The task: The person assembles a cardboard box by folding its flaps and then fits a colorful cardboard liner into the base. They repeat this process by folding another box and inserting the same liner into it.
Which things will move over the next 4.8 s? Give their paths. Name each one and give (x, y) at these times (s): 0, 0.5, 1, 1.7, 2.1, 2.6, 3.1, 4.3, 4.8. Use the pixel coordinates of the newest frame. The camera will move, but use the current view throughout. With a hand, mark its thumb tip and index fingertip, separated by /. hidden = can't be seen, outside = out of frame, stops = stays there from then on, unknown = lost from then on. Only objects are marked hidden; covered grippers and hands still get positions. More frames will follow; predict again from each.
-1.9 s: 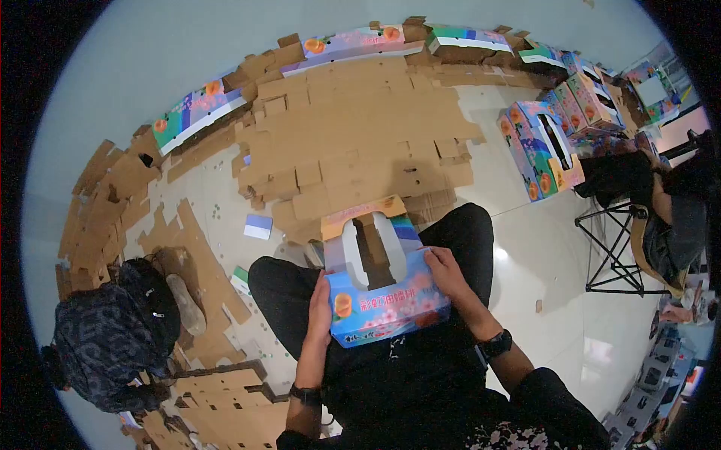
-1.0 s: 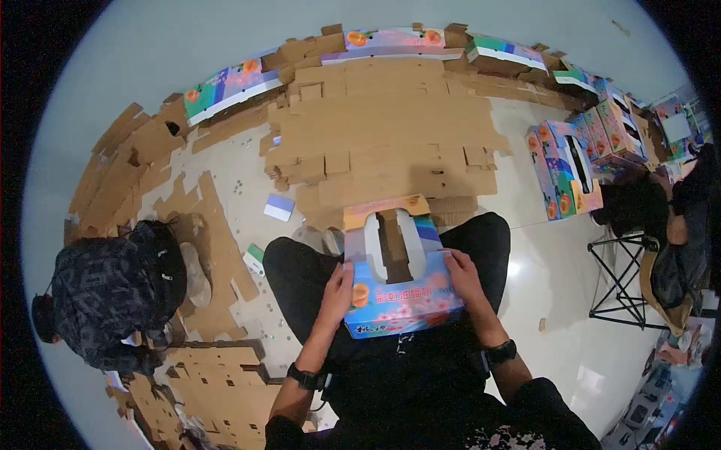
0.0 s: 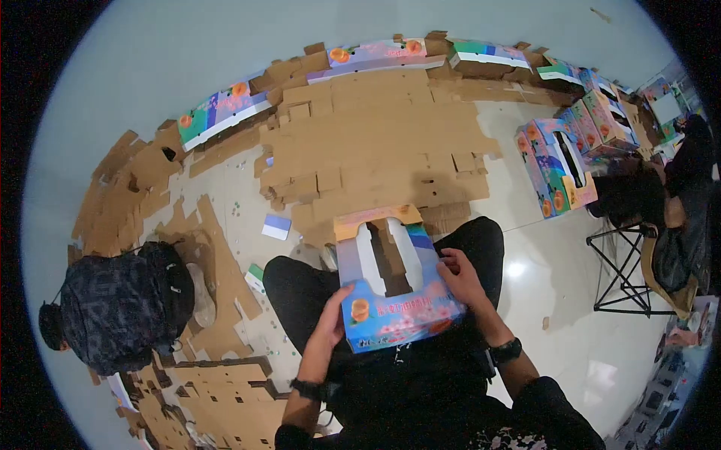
colorful assembled peach box: (391, 277) (428, 198) (552, 191) (569, 141) stops
foldable cardboard peach box blank: (379, 148) (379, 148) (379, 148) (379, 148) (379, 148) (372, 149) (395, 151) (390, 261) (391, 306)
left hand: (350, 287)/(359, 287) (464, 282)/(408, 257) (411, 280)/(397, 256) (322, 300)/(317, 289) (318, 298)/(315, 290) (319, 296)/(317, 290) (322, 296)/(319, 290) (355, 322)/(287, 288) (345, 375)/(315, 334)
right hand: (439, 267)/(443, 253) (460, 310)/(499, 251) (549, 242)/(574, 215) (447, 208)/(456, 188) (446, 196)/(464, 189) (472, 181)/(474, 186) (516, 178)/(509, 192) (490, 300)/(513, 279) (468, 361)/(489, 339)

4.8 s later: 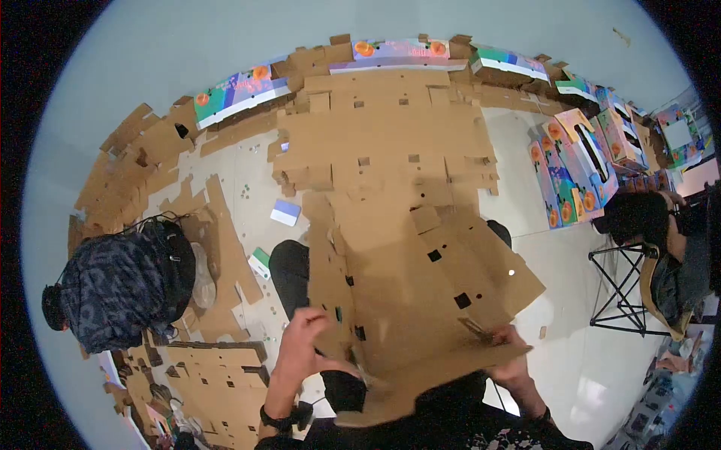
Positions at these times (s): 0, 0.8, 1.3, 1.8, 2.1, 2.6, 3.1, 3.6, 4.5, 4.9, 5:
foldable cardboard peach box blank: (400, 298) (403, 284) (404, 284) (399, 286) (397, 279) (395, 275) (396, 276) (397, 275) (398, 270) (402, 273) (400, 262)
left hand: (349, 364)/(324, 319) (369, 335)/(361, 301) (377, 345)/(381, 308) (373, 371)/(377, 323) (386, 360)/(386, 326) (367, 332)/(365, 317) (364, 319)/(344, 296) (352, 301)/(351, 282) (351, 296)/(359, 288) (358, 322)/(354, 297) (361, 338)/(350, 302)
right hand: (471, 358)/(493, 338) (491, 326)/(490, 327) (487, 288)/(483, 267) (448, 318)/(452, 282) (442, 320)/(444, 285) (448, 310)/(444, 273) (446, 278)/(442, 267) (458, 285)/(450, 275) (454, 284)/(452, 274) (467, 307)/(468, 279) (467, 320)/(472, 280)

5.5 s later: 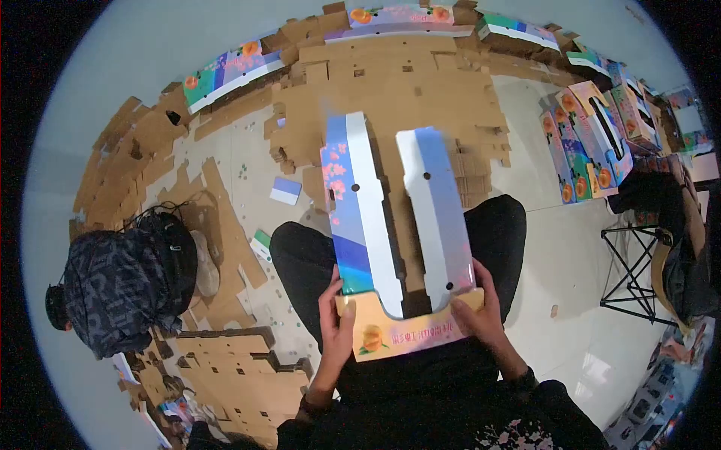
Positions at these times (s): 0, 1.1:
left hand: (353, 307)/(338, 280) (352, 266)/(349, 249)
right hand: (453, 304)/(472, 260) (444, 276)/(459, 250)

